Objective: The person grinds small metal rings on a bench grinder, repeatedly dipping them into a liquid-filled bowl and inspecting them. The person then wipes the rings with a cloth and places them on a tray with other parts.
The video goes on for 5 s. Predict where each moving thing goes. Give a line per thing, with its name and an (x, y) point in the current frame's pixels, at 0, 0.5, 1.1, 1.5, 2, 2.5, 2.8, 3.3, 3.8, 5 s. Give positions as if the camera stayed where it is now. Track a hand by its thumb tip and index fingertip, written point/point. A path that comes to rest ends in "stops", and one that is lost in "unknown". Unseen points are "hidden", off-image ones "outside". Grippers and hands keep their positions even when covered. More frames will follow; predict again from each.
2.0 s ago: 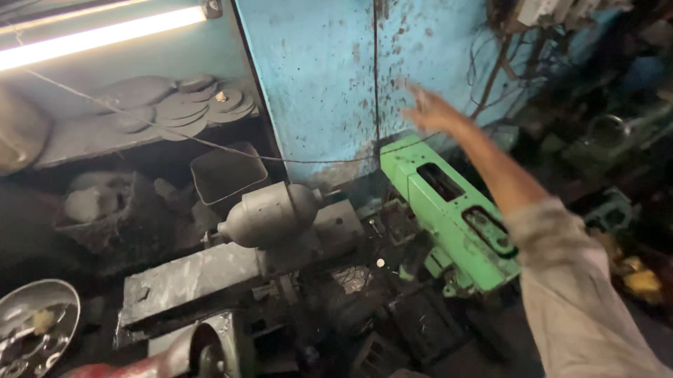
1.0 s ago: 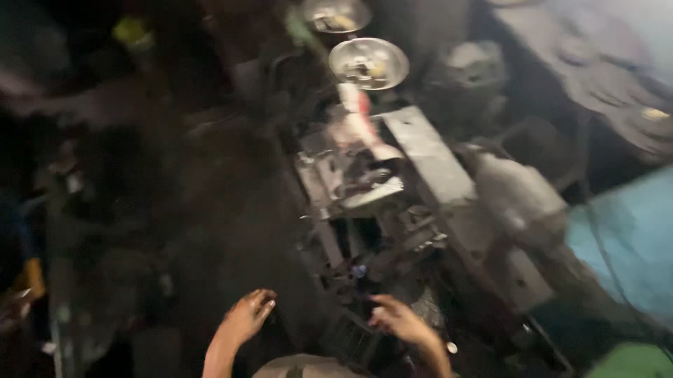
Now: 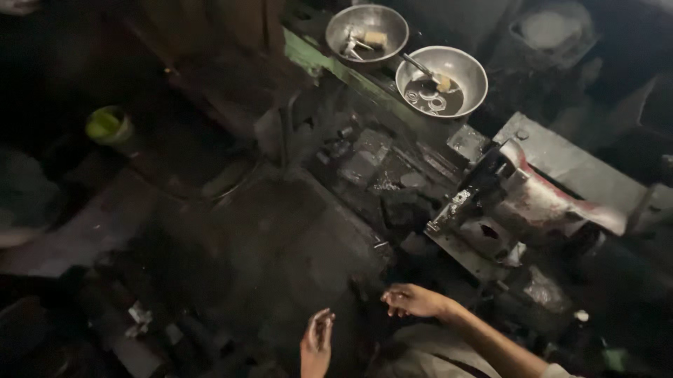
plastic squeeze bottle: (373, 40) (373, 40) (373, 40) (373, 40) (374, 49) (378, 46) (376, 51) (376, 51) (376, 51) (411, 17)
large ball bearing: (435, 103) (435, 103) (435, 103) (435, 103) (435, 103) (435, 103) (435, 103) (445, 130) (384, 27) (361, 31)
left hand: (327, 319)/(327, 308) (297, 206)/(299, 203) (313, 129)/(316, 129) (320, 72)/(325, 75) (351, 50)/(356, 52) (350, 67)/(355, 70) (353, 60)/(358, 63) (369, 55)/(373, 59) (386, 35)/(389, 27) (367, 38)/(359, 25)
right hand: (388, 298)/(384, 301) (352, 177)/(348, 179) (430, 127)/(445, 130) (441, 128)/(450, 133) (381, 63)/(383, 44) (369, 54)/(387, 35) (405, 70)/(415, 64) (443, 128)/(449, 137) (397, 28)/(397, 34) outside

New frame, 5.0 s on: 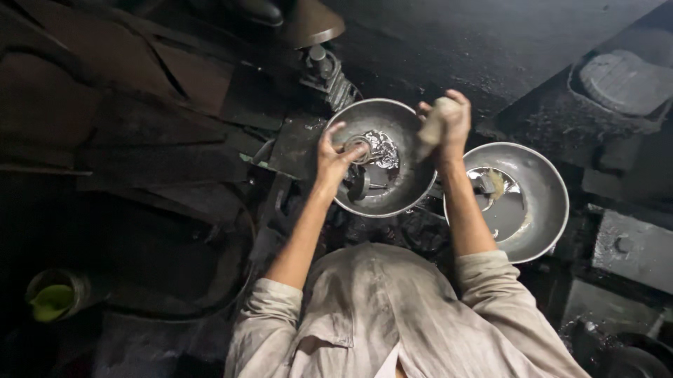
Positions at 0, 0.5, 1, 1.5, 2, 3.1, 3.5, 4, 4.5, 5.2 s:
plastic squeeze bottle: (434, 126) (423, 132) (422, 132) (413, 139) (418, 150) (393, 161) (387, 155) (446, 115) (427, 133) (425, 136)
large ball bearing: (357, 149) (390, 166) (389, 165) (383, 166) (379, 165) (373, 81) (353, 143) (386, 165) stops
left hand: (367, 149)/(343, 124) (397, 167)/(382, 143) (398, 166)/(383, 142) (371, 143)/(384, 150) (372, 144)/(391, 146) (382, 88)/(350, 41) (361, 143)/(341, 115) (393, 166)/(378, 144) (394, 170)/(381, 152) (390, 169)/(384, 156)
right hand: (453, 105)/(450, 91) (446, 112)/(433, 108) (447, 114)/(435, 110) (434, 119)/(422, 115) (434, 133)/(420, 133) (328, 213)/(324, 171) (374, 159)/(401, 127) (481, 93)/(456, 89) (456, 112)/(441, 114) (453, 114)/(437, 116)

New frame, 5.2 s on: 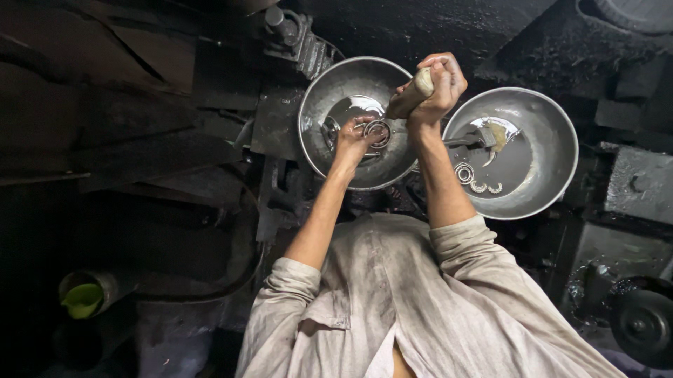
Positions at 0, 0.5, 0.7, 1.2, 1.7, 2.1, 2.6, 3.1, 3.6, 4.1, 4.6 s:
plastic squeeze bottle: (411, 94) (392, 113) (391, 108) (403, 114) (429, 107) (411, 101) (377, 134) (381, 127) stops
large ball bearing: (375, 133) (355, 135) (369, 137) (348, 118) (331, 100) (321, 111) (338, 139) (302, 150) (332, 144) hidden hidden
medium ball bearing: (464, 173) (464, 173) (464, 173) (464, 173) (464, 173) (464, 173) (464, 173) (464, 173) (464, 173) (443, 134) (355, 127)
left hand: (381, 133)/(374, 119) (340, 115)/(359, 121) (351, 105)/(375, 110) (362, 115)/(357, 110) (340, 103)/(341, 90) (323, 109)/(326, 106) (345, 131)/(347, 131) (302, 139)/(302, 129) (312, 108)/(325, 128) (354, 141)/(358, 145) (359, 133)/(355, 129)
right hand: (442, 63)/(423, 69) (417, 86)/(401, 87) (413, 87)/(396, 87) (422, 90)/(407, 88) (465, 83)/(451, 73) (419, 91)/(432, 79) (371, 130)/(379, 115) (489, 198)/(501, 185) (455, 181)/(461, 178) (447, 126)/(434, 127) (371, 130)/(363, 113)

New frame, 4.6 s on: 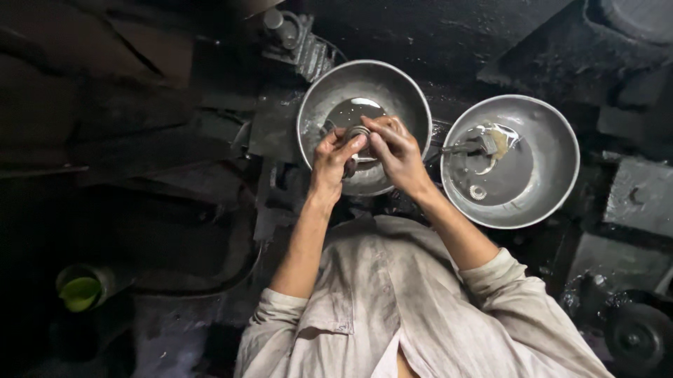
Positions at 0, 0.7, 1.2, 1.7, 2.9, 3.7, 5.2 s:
plastic squeeze bottle: (378, 132) (372, 131) (409, 48) (418, 105) (456, 104) (434, 128) (382, 124)
medium ball bearing: (357, 136) (320, 104) (336, 138) (369, 147) hidden (377, 169) (402, 146)
left hand: (361, 139)/(357, 134) (331, 106)/(293, 63) (345, 138)/(319, 110) (377, 148)/(357, 122) (376, 163)/(391, 152) (368, 172)/(373, 167) (404, 150)/(392, 111)
right hand: (373, 137)/(366, 120) (366, 141)/(367, 114) (419, 69)/(418, 35) (414, 128)/(416, 93) (443, 138)/(447, 92) (424, 154)/(428, 122) (440, 102)/(416, 44)

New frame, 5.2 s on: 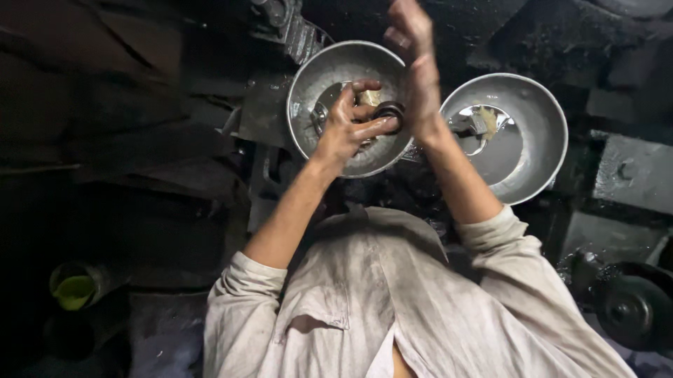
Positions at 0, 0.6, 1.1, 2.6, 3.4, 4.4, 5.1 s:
plastic squeeze bottle: (369, 99) (363, 100) (439, 68) (398, 134) (396, 121) stops
large ball bearing: hidden hidden hidden hidden (314, 158) (339, 163) hidden
medium ball bearing: (388, 114) (340, 103) (373, 139) hidden hidden hidden hidden
small metal ring: (468, 174) (468, 174) (468, 174) (468, 174) (468, 174) hidden (502, 137)
left hand: (392, 125)/(379, 86) (344, 106)/(323, 81) (375, 142)/(360, 129) (372, 146)/(370, 136) (318, 121)/(321, 106) (344, 121)/(356, 117) (319, 133)/(326, 131)
right hand: (426, 67)/(400, 8) (355, 107)/(372, 67) (476, 36)/(447, 34) (410, 120)/(387, 127) (428, 143)/(427, 138) (459, 157)/(478, 149) (511, 138)/(507, 133)

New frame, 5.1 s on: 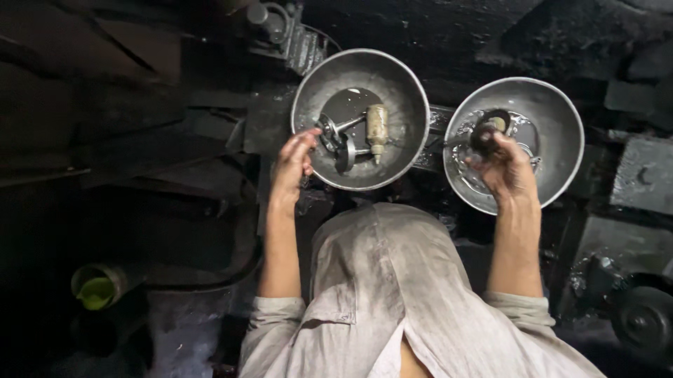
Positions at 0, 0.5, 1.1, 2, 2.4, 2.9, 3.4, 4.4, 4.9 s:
metal shaft with gear disc: (333, 131) (336, 124) (339, 134) (378, 247) (398, 251) hidden hidden hidden hidden
metal shaft with gear disc: (350, 153) (346, 153) (372, 141) outside outside outside outside outside outside
left hand: (310, 138)/(317, 135) (335, 119)/(334, 130) (333, 134)/(343, 135) (356, 251)/(372, 240) (397, 241)/(392, 247) (530, 310)/(517, 312) outside outside outside
right hand: (494, 139)/(491, 134) (336, 133)/(346, 117) (366, 152)/(380, 129) (432, 358)/(425, 360) outside outside outside outside outside

